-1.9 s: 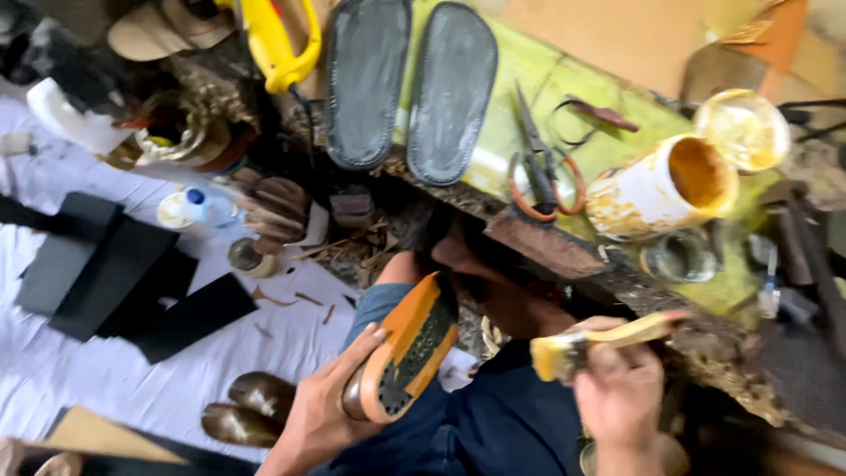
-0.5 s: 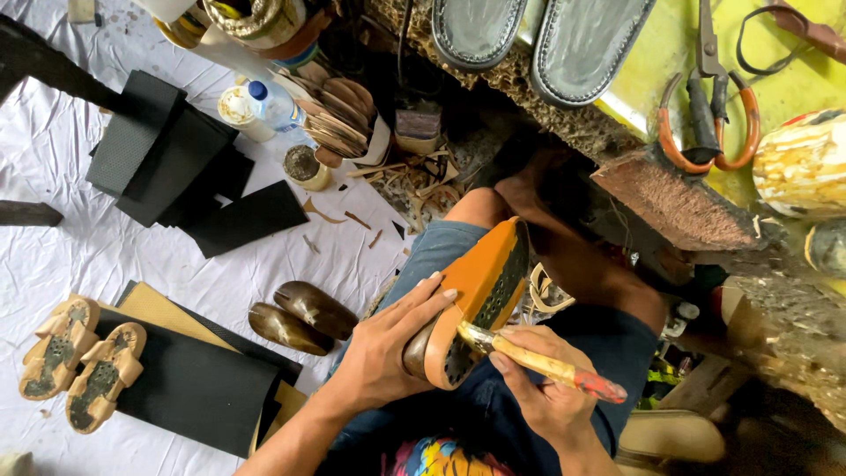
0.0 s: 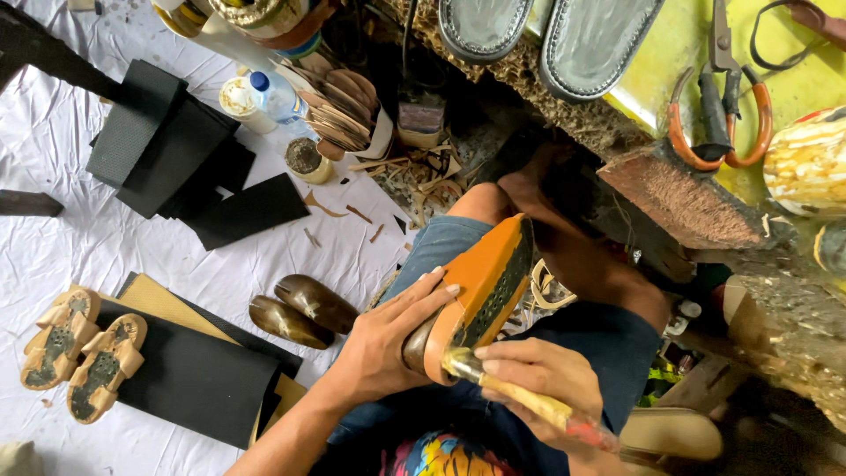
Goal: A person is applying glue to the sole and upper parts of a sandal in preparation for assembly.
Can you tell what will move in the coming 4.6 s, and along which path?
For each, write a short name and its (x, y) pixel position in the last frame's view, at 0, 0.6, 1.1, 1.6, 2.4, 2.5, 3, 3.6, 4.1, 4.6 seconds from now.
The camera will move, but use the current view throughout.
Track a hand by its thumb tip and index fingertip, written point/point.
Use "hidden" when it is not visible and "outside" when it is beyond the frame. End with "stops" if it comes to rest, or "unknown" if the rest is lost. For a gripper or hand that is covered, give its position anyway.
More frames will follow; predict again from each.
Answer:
tan leather sandal on a shoe last: (475, 300) (474, 302) (473, 304) (474, 308) (476, 310) (477, 309) (469, 298) (518, 301) (525, 288) (538, 284)
wooden glue brush with red tip: (529, 398) (542, 371) (536, 394) (556, 385) (554, 382) (558, 372) (555, 297) (647, 330) (669, 350) (687, 333)
left hand: (460, 377)/(450, 290) (460, 375)/(454, 290) (457, 378)/(454, 290) (455, 381)/(458, 293) (456, 368)/(459, 312) (460, 373)/(459, 310) (452, 364)/(439, 278) (521, 366)/(525, 257) (520, 352)/(530, 243) (532, 354)/(548, 244)
right hand: (493, 382)/(496, 371) (500, 366)/(504, 347) (494, 387)/(493, 372) (506, 403)/(499, 382) (515, 377)/(523, 359) (521, 366)/(527, 355) (529, 299)/(528, 289) (598, 327)/(604, 301) (609, 349)/(611, 319) (633, 332)/(637, 303)

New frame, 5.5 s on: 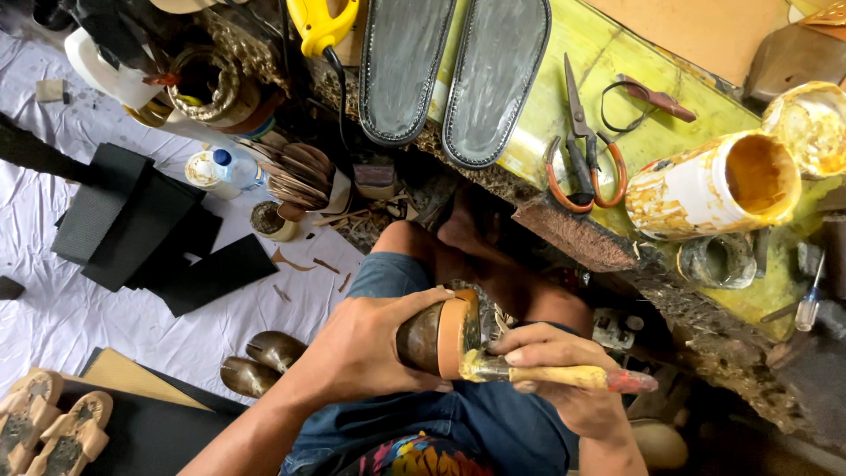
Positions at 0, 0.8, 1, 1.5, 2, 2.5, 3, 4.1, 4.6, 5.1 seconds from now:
tan leather sandal on a shoe last: (451, 335) (451, 320) (453, 326) (399, 304) (386, 302) (426, 323) (462, 312) (446, 300) stops
wooden glue brush with red tip: (558, 374) (580, 330) (555, 316) outside outside (620, 317) (598, 329) (587, 343) (591, 328) (595, 325)
left hand: (445, 388)/(456, 293) (453, 362)/(453, 283) (459, 358)/(455, 287) (351, 306)/(361, 256) (346, 265)/(359, 257) (379, 231)/(408, 229) (465, 230)/(473, 227) (474, 226)/(447, 236) (472, 223)/(443, 236) (476, 222)/(428, 239)
right hand: (517, 386)/(514, 365) (551, 334)/(550, 310) (530, 325)/(523, 309) outside (841, 216)/outside (603, 327)/(606, 283) (560, 303)/(583, 288) (541, 323)/(550, 307) (553, 311)/(562, 293) (557, 310)/(567, 290)

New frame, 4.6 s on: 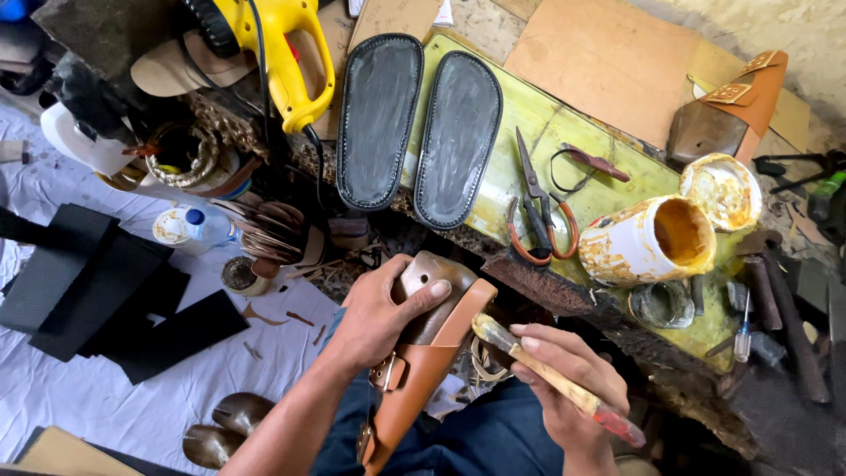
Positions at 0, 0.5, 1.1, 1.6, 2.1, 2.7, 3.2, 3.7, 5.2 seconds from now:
tan leather sandal on a shoe last: (419, 354) (419, 361) (421, 364) (418, 362) (421, 362) (422, 364) (421, 365) (421, 367) (427, 374)
wooden glue brush with red tip: (556, 379) (560, 376) (566, 370) (554, 378) (552, 363) (561, 381) (556, 389) (549, 374) (542, 380)
left hand: (444, 283)/(417, 294) (447, 282)/(404, 299) (449, 281)/(403, 301) (446, 284)/(401, 302) (444, 284)/(412, 303) (449, 287)/(409, 306) (448, 289)/(410, 308) (441, 282)/(410, 304) (430, 284)/(439, 288)
right hand: (522, 364)/(529, 347) (526, 363)/(533, 343) (530, 362)/(535, 339) (516, 381)/(518, 361) (523, 364)/(522, 342) (528, 370)/(532, 348) (515, 388)/(517, 367) (524, 370)/(527, 349) (524, 372)/(521, 352)

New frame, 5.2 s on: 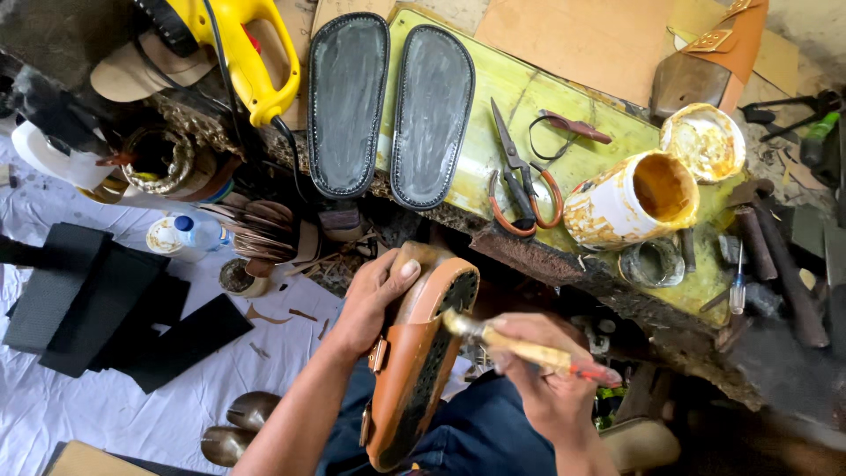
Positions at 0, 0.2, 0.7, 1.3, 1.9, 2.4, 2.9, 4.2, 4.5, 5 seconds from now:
tan leather sandal on a shoe last: (419, 354) (424, 349) (426, 338) (425, 340) (427, 343) (427, 343) (428, 343) (374, 351) (361, 349) (353, 354)
wooden glue brush with red tip: (530, 349) (544, 367) (563, 371) (576, 365) (586, 368) (578, 386) (578, 384) (454, 341) (403, 368) (478, 328)
left hand: (414, 265)/(425, 269) (422, 272)/(423, 278) (422, 293)/(419, 274) (423, 303)/(414, 273) (430, 307)/(417, 275) (431, 307)/(417, 275) (432, 305)/(416, 272) (285, 332)/(311, 335) (286, 335)/(305, 338) (285, 341)/(299, 340)
right hand: (511, 343)/(508, 323) (504, 365)/(506, 343) (518, 364)/(530, 341) (533, 359)/(548, 333) (541, 362)/(555, 337) (525, 384)/(532, 358) (535, 375)/(540, 352) (430, 350)/(429, 344) (391, 369)/(394, 356) (453, 328)/(452, 320)

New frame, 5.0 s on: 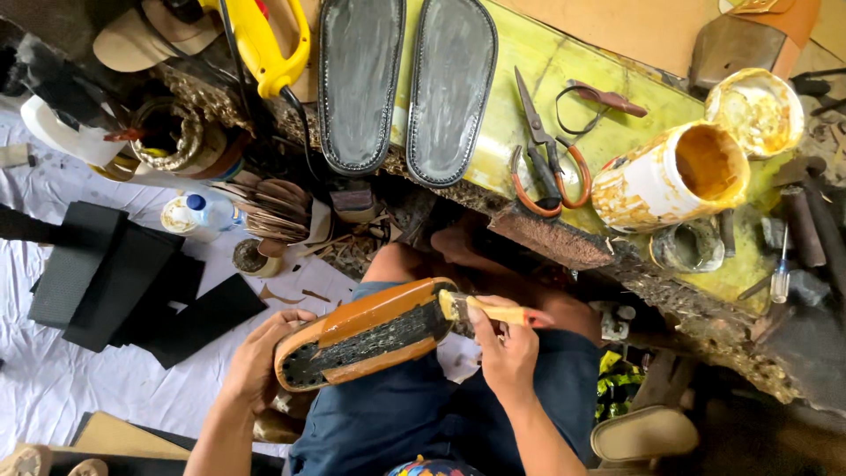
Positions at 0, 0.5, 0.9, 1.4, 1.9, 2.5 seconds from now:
tan leather sandal on a shoe last: (366, 336) (371, 345) (379, 375) (422, 341) (457, 338) (533, 353)
wooden glue brush with red tip: (496, 312) (532, 325) (716, 338) (706, 159) stops
left hand: (298, 321)/(312, 321) (315, 333)/(331, 350) (319, 377)/(345, 355) (375, 391)/(355, 323) (419, 387)/(388, 336) (444, 390)/(422, 344)
right hand: (470, 312)/(468, 303) (506, 336)/(504, 322) (685, 310)/(740, 286) (759, 139)/(711, 123) (525, 426)/(507, 424) (569, 377)/(559, 388)

